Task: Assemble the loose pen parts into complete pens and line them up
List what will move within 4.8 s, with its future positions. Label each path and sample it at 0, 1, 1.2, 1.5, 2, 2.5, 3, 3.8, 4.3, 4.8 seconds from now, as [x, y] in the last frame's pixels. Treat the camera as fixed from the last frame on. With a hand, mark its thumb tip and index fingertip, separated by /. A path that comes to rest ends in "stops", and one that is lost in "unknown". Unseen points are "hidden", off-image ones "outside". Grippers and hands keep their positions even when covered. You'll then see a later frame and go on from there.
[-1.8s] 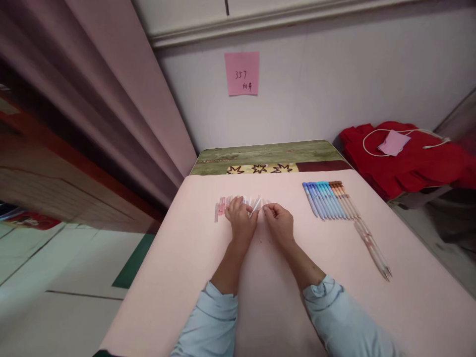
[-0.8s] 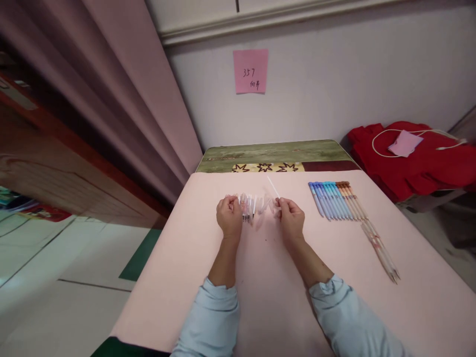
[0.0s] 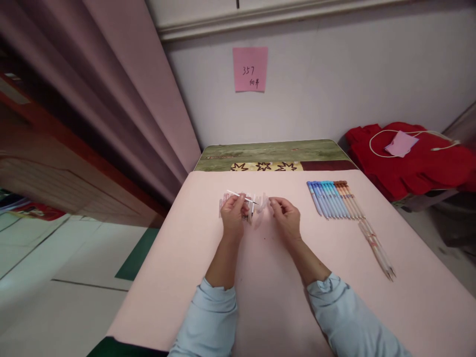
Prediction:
white pen refill: [241, 196] [230, 197] [229, 197] [229, 197] [221, 198] [225, 198] [228, 198] [237, 196] stops
pale pink pen grip section: hidden [272, 211] [272, 211] [272, 211] hidden hidden hidden [263, 209] [262, 209] [257, 208]
left hand: [245, 195]/[245, 200] [232, 194]/[234, 199] [231, 194]/[234, 199] [232, 194]/[233, 199] [223, 196]/[226, 198] [227, 196]/[230, 198] [229, 195]/[231, 198] [241, 194]/[239, 198] [242, 194]/[240, 199] [244, 195]/[244, 201]
right hand: [274, 202]/[270, 201] [288, 204]/[286, 204] [281, 207]/[282, 206] [280, 207]/[281, 206] [261, 213]/[257, 204] [263, 208]/[262, 203] [263, 211]/[261, 211] [264, 213]/[260, 207] [265, 215]/[259, 208] [259, 210]/[259, 203]

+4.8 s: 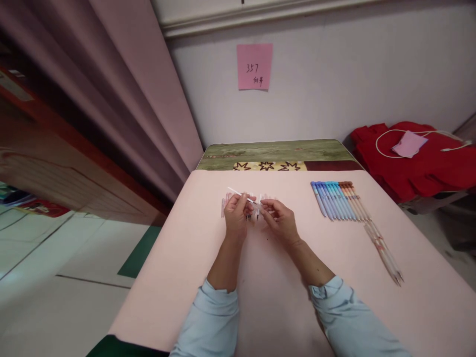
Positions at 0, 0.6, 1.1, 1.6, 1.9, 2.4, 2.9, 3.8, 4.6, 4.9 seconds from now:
white pen refill: [242, 196] [248, 196] [268, 193] [265, 193] [264, 194] [249, 206] [249, 204] hidden hidden hidden
pale pink pen grip section: [261, 208] [261, 207] [274, 203] [271, 203] [269, 205] [260, 214] [259, 215] [265, 207] stops
clear pink-patterned pen barrel: hidden hidden [245, 205] [245, 199] [245, 196] [233, 192] [232, 191] [241, 194] stops
left hand: [247, 195]/[247, 201] [252, 194]/[252, 202] [237, 199]/[236, 201] [247, 205]/[244, 209] [247, 202]/[245, 206] [237, 192]/[237, 192] [238, 192]/[237, 193] [250, 195]/[245, 200] stops
right hand: [262, 211]/[262, 204] [263, 208]/[262, 210] [273, 200]/[271, 200] [271, 202]/[269, 202] [270, 204]/[268, 204] [261, 216]/[261, 219] [261, 215]/[262, 219] [263, 209]/[269, 207] [264, 207]/[266, 210] [262, 209]/[264, 207]

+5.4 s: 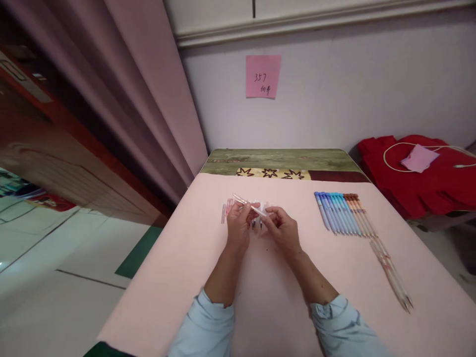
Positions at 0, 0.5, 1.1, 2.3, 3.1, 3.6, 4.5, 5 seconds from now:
pale pink pen grip section: [265, 216] [265, 216] [264, 217] [388, 288] [393, 295] stops
clear pink-patterned pen barrel: [243, 200] [245, 200] [246, 200] [383, 241] [378, 253] [378, 264] stops
left hand: [252, 203]/[249, 208] [254, 204]/[250, 208] [254, 204]/[251, 208] [415, 257]/[382, 251] [408, 268]/[387, 269] [229, 201]/[228, 203] [228, 208]/[228, 213] [223, 204]/[223, 208]
right hand: [263, 218]/[266, 216] [262, 219]/[267, 216] [261, 221]/[266, 218] [270, 210]/[266, 213] [269, 211]/[266, 214] [276, 212]/[273, 214] [295, 204]/[295, 206] [290, 209]/[290, 212]

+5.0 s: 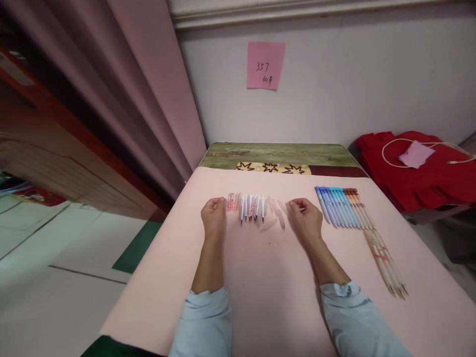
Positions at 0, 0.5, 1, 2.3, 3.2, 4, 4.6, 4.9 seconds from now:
white pen refill: [242, 210] [242, 206] [242, 205] [234, 195] [237, 195] [263, 189] [279, 189] [280, 187]
pale lavender pen grip section: [281, 220] [281, 220] [281, 220] [281, 218] [268, 212] [270, 206] [280, 200] [280, 198]
left hand: [225, 198]/[224, 202] [246, 213]/[239, 217] [242, 216]/[241, 219] [244, 203]/[239, 211] [248, 199]/[244, 203] [238, 197]/[242, 198] [221, 207]/[221, 210] [230, 214]/[224, 212]
right hand: [292, 203]/[291, 206] [287, 208]/[287, 210] [288, 208]/[287, 214] [280, 221]/[289, 225] [267, 218]/[266, 217] [272, 208]/[269, 208] [282, 202]/[277, 200] [282, 201]/[278, 200]

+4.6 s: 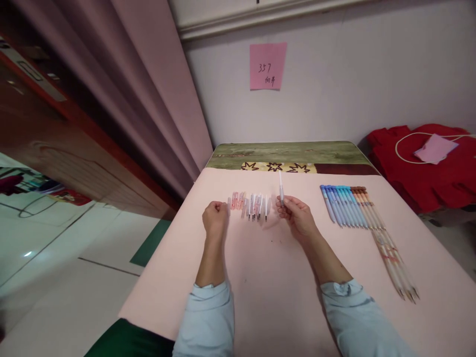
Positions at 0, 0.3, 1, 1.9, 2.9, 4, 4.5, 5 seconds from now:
white pen refill: [281, 187] [282, 186] [258, 201] hidden hidden hidden hidden hidden
pale lavender pen grip section: [282, 198] [282, 197] [271, 209] [272, 205] [271, 206] stops
clear lavender-patterned pen barrel: [229, 206] [229, 205] [241, 194] [245, 197] stops
left hand: [225, 205]/[225, 208] [233, 212]/[228, 210] [250, 197]/[247, 197] [255, 199]/[251, 197] [254, 198]/[251, 199] [255, 200]/[251, 198] [257, 201]/[253, 199] [258, 201]/[255, 199]
right hand: [283, 200]/[279, 199] [284, 199]/[280, 198] [271, 211]/[271, 211] [271, 208]/[276, 205] [270, 207]/[272, 209] [268, 210]/[273, 208] [268, 209]/[272, 211] [270, 207]/[271, 214]

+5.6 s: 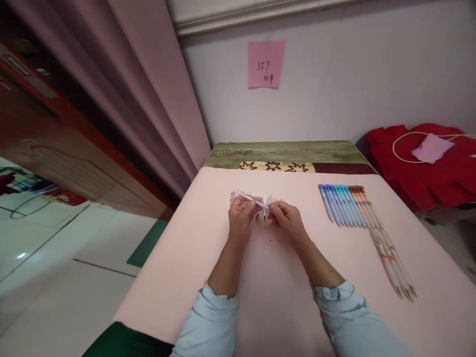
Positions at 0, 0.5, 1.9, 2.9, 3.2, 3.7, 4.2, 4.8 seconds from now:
pale lavender pen grip section: [267, 208] [266, 210] [383, 270] [385, 280] stops
clear lavender-patterned pen barrel: [245, 195] [246, 197] [371, 229] [370, 245] stops
left hand: [256, 201]/[253, 200] [256, 201]/[253, 201] [385, 241]/[370, 233] [284, 194]/[278, 196] [214, 195]/[213, 198] [225, 199]/[226, 201] [225, 203]/[225, 202] [241, 204]/[243, 204]
right hand: [270, 206]/[269, 213] [269, 207]/[268, 217] [276, 201]/[277, 198] unknown

